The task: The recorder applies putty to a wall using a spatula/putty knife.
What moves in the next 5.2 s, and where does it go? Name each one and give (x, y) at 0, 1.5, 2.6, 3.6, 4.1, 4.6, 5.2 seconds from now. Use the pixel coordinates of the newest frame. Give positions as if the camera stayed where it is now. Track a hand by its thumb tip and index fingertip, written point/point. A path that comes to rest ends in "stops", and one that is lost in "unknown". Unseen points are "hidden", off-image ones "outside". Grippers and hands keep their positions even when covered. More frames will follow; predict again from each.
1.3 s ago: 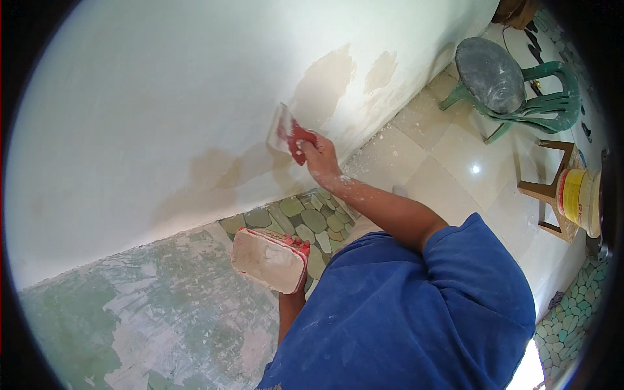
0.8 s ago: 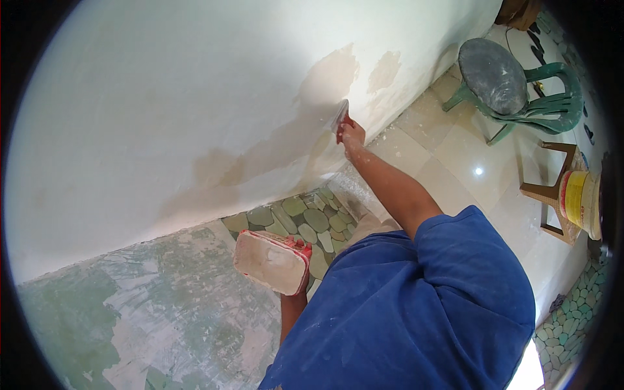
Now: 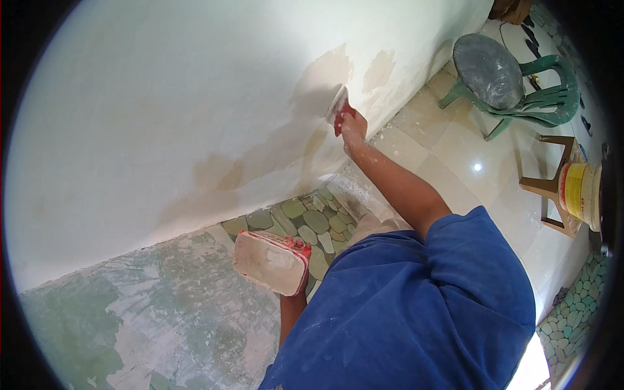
red putty knife: (340, 107) (354, 123) (281, 194) (298, 230) (305, 221) (302, 201) (320, 200)
red rectangular putty tub: (271, 262) (274, 263) (283, 231) (284, 220) (293, 215) (303, 212) (311, 206)
left hand: (265, 256)/(282, 237) (279, 254)/(287, 240) (259, 248)/(271, 212) (258, 248)/(265, 203) (265, 241)/(274, 201) (270, 238)/(280, 198) (278, 228)/(291, 186)
right hand: (342, 114)/(336, 112) (355, 127)/(352, 124) (299, 184)/(290, 179) (314, 231)/(303, 220) (320, 214)/(311, 203) (327, 200)/(315, 186) (340, 198)/(326, 182)

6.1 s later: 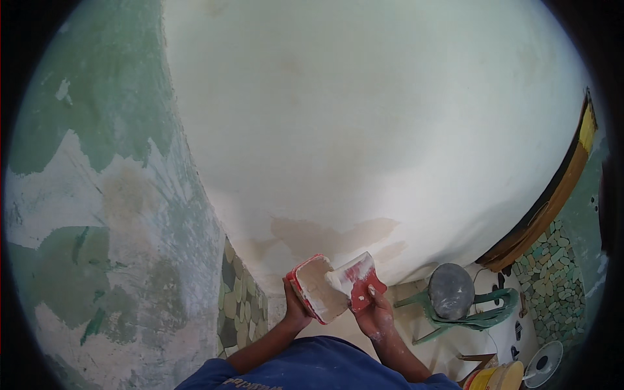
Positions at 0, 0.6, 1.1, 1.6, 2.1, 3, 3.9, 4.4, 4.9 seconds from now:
red putty knife: (360, 280) (343, 295) (367, 304) (359, 295) (308, 286) (282, 105) (267, 171) (254, 88) (283, 90)
red rectangular putty tub: (318, 289) (304, 294) (317, 308) (311, 307) (276, 325) (269, 329) (260, 332) stops
left hand: (284, 277)/(315, 266) (269, 285)/(297, 273) (281, 296)/(314, 285) (274, 304)/(303, 286) (242, 325)/(263, 307) (238, 323)/(259, 311) (231, 326)/(250, 313) stops
right hand: (372, 287)/(364, 277) (354, 303)/(349, 290) (379, 313)/(373, 301) (370, 299)/(363, 288) (319, 290)/(313, 280) (293, 97)/(283, 98) (279, 166)/(277, 166) (266, 89)/(266, 84) (295, 89)/(290, 86)

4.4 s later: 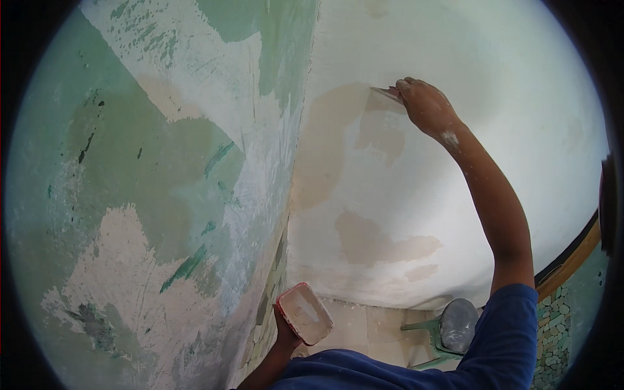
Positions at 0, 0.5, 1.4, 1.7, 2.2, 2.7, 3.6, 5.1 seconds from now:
red putty knife: (389, 94) (407, 105) (399, 91) (383, 110) (356, 114) (420, 133) (387, 130) (366, 98)
right hand: (400, 99)/(398, 95) (419, 108)/(413, 103) (412, 103)/(407, 96) (380, 141)/(377, 125) (371, 147)/(364, 135) (424, 161)/(421, 152) (395, 162)/(386, 147) (369, 115)/(364, 106)

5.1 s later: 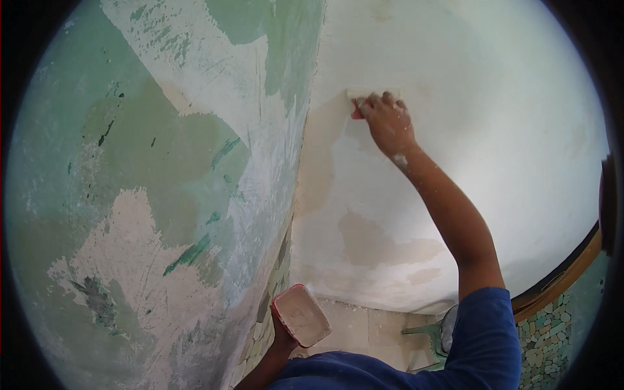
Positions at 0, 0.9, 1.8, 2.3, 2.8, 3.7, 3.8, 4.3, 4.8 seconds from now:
red putty knife: (369, 100) (389, 179) (373, 170) (380, 110) (370, 103) (386, 130) (386, 158) (430, 160) (445, 143)
right hand: (371, 117)/(366, 108) (391, 193)/(384, 181) (370, 187)/(363, 175) (387, 136)/(378, 119) (371, 133)/(364, 116) (394, 149)/(385, 131) (392, 175)/(385, 158) (441, 169)/(434, 161) (448, 160)/(446, 146)

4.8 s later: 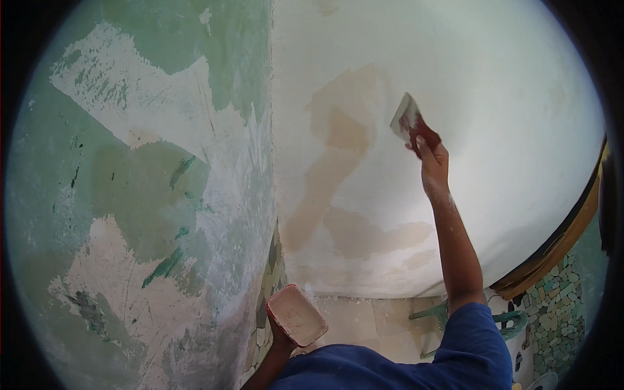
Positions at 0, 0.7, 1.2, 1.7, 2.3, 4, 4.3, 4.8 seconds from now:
red putty knife: (413, 123) (367, 143) (341, 93) (365, 132) (374, 148) (343, 126) (350, 127) (360, 87)
right hand: (418, 139)/(415, 126) (379, 160)/(366, 142) (356, 116)/(343, 101) (379, 151)/(366, 136) (388, 164)/(374, 150) (351, 143)/(341, 136) (358, 143)/(348, 132) (370, 108)/(357, 94)

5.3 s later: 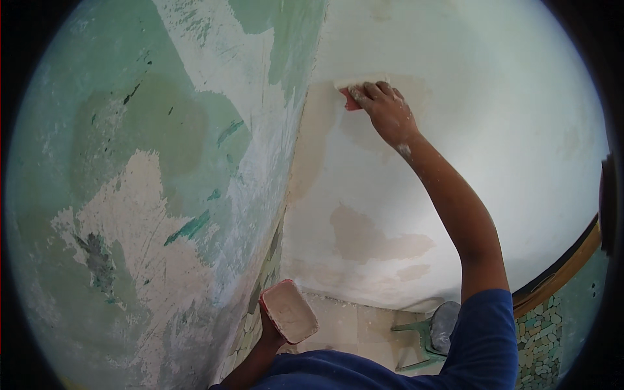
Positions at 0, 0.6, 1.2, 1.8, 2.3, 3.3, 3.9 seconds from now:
red putty knife: (358, 91) (362, 115) (384, 116) (382, 118) (353, 173) (374, 101) (384, 87)
right hand: (367, 109)/(355, 97) (371, 133)/(358, 121) (394, 139)/(383, 123) (390, 140)/(380, 124) (359, 182)/(352, 170) (377, 125)/(371, 111) (392, 112)/(383, 94)

